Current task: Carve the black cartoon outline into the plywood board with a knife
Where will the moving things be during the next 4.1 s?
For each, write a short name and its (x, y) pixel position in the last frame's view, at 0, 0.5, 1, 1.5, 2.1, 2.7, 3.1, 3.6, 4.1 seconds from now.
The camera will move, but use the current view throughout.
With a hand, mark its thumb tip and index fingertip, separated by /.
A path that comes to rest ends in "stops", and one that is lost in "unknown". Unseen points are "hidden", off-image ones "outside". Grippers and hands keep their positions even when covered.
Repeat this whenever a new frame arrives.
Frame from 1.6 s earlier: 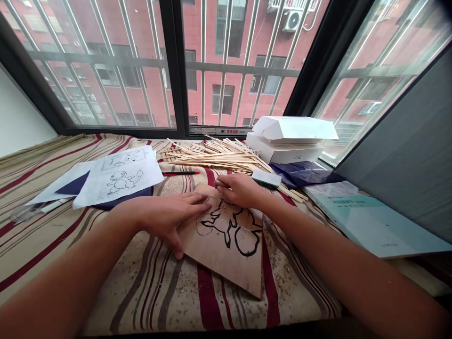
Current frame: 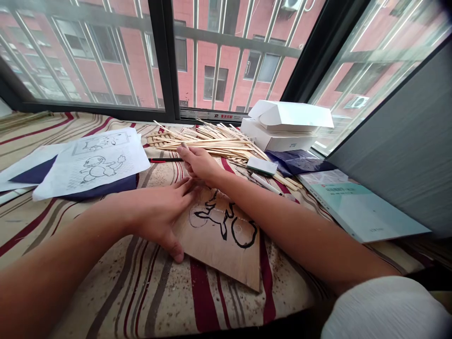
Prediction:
carving knife with grey handle: (192, 160) (199, 160) (195, 159) (205, 160) (200, 163) (194, 165) (206, 158) (202, 158) (213, 159)
right hand: (175, 141)/(188, 158) (183, 141)/(194, 155) (180, 140)/(193, 157) (194, 133)/(203, 156) (179, 140)/(196, 159) (169, 147)/(188, 165) (188, 138)/(196, 153) (183, 137)/(198, 154) (203, 129)/(212, 152)

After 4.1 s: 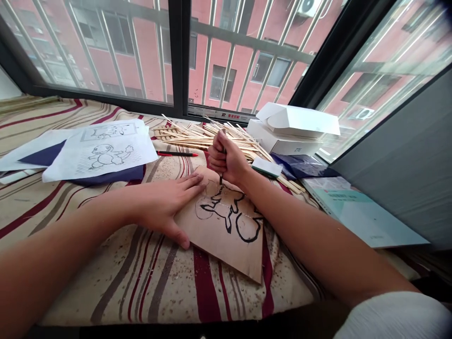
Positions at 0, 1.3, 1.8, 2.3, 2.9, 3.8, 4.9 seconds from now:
plywood board with black cartoon outline: (221, 223) (221, 223) (221, 223) (221, 223) (225, 215) (219, 216) (215, 221)
carving knife with grey handle: (222, 155) (203, 156) (199, 159) (216, 155) (258, 172) (248, 176) (248, 176)
slim metal carving chisel: hidden hidden hidden hidden hidden (263, 175) (238, 192)
left hand: (188, 248)/(204, 183) (186, 247)/(207, 183) (184, 243)/(208, 183) (179, 239)/(205, 180) (195, 220)/(213, 187) (201, 181)/(204, 180) (203, 175)/(205, 168)
right hand: (215, 123)/(221, 148) (183, 136)/(196, 153) (182, 143)/(196, 155) (204, 131)/(210, 152) (245, 170)/(237, 166) (271, 183)/(265, 178) (251, 204)/(235, 194)

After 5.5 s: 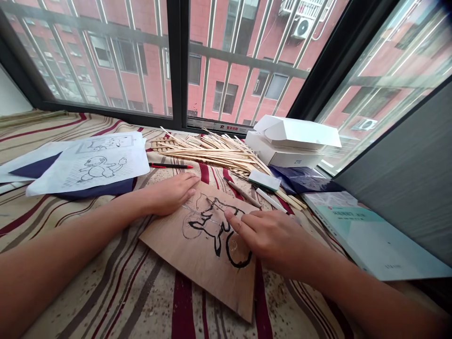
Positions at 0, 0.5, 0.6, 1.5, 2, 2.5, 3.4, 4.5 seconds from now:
slim metal carving chisel: (230, 215) (230, 207) (229, 205) (227, 200) (224, 200) (222, 198) (225, 208) (228, 209)
left hand: (196, 191)/(199, 182) (193, 186)/(196, 180) stops
right hand: (249, 231)/(227, 215) (240, 220)/(224, 207) (242, 215)/(224, 205) (239, 212)/(223, 200) (239, 210)/(220, 201) (237, 207)/(219, 196) (242, 229)/(219, 208) (241, 225)/(220, 207)

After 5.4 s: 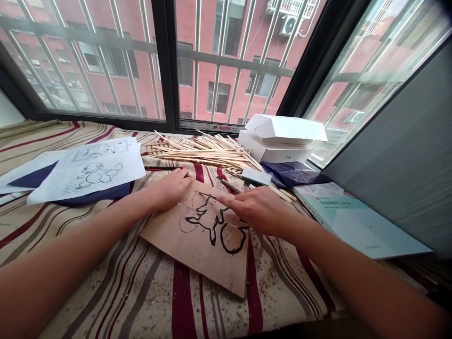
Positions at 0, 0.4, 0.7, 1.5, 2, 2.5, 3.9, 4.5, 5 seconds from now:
right hand: (234, 209)/(216, 199) (234, 205)/(216, 196) (230, 203)/(213, 195) (231, 202)/(213, 194) (227, 201)/(211, 194) (235, 204)/(217, 196) (237, 220)/(216, 202) (232, 214)/(217, 201) (231, 207)/(213, 196)

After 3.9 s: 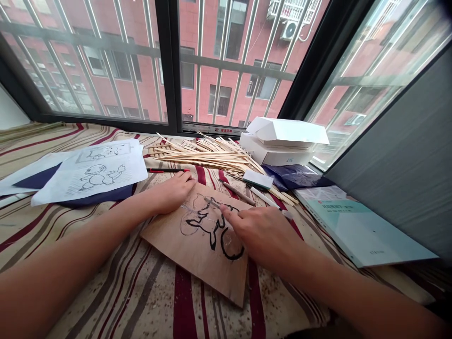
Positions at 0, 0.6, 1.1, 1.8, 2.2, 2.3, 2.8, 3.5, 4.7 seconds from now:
plywood board with black cartoon outline: (202, 234) (203, 233) (203, 233) (203, 232) (202, 232) (203, 232) (205, 228) (208, 218) (207, 222)
slim metal carving chisel: (225, 209) (219, 203) (218, 200) (218, 198) (217, 199) (219, 198) (214, 245) (241, 222) (218, 217)
left hand: (187, 187)/(194, 184) (187, 187)/(194, 185) (188, 187)/(195, 184) (188, 187)/(194, 186) (187, 186)/(196, 182) (186, 185)/(196, 180) (184, 185)/(195, 179) (173, 185)/(173, 188) (164, 217)/(178, 196)
right hand: (238, 223)/(217, 204) (233, 217)/(218, 204) (232, 209)/(214, 199) (230, 206)/(212, 197) (230, 210)/(212, 199) (230, 207)/(213, 198) (225, 274)/(216, 242) (257, 237)/(246, 225) (240, 225)/(214, 217)

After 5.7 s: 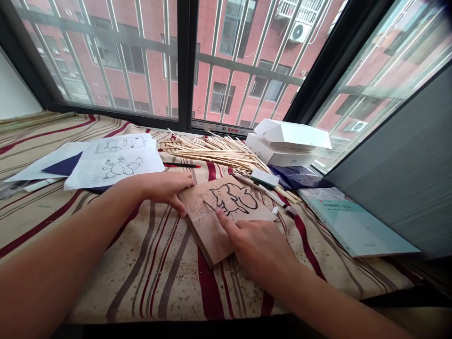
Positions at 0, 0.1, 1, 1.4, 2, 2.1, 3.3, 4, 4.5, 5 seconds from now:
slim metal carving chisel: (219, 214) (218, 213) (220, 207) (216, 208) (216, 207) (216, 208) (219, 220) (234, 201) (261, 189) hidden
right hand: (238, 235)/(216, 208) (238, 236)/(215, 209) (238, 223)/(216, 205) (234, 226)/(215, 204) (234, 224)/(214, 204) (235, 224)/(214, 204) (237, 242)/(216, 213) (245, 214)/(229, 197) (269, 196)/(260, 189) (253, 182)/(248, 179)

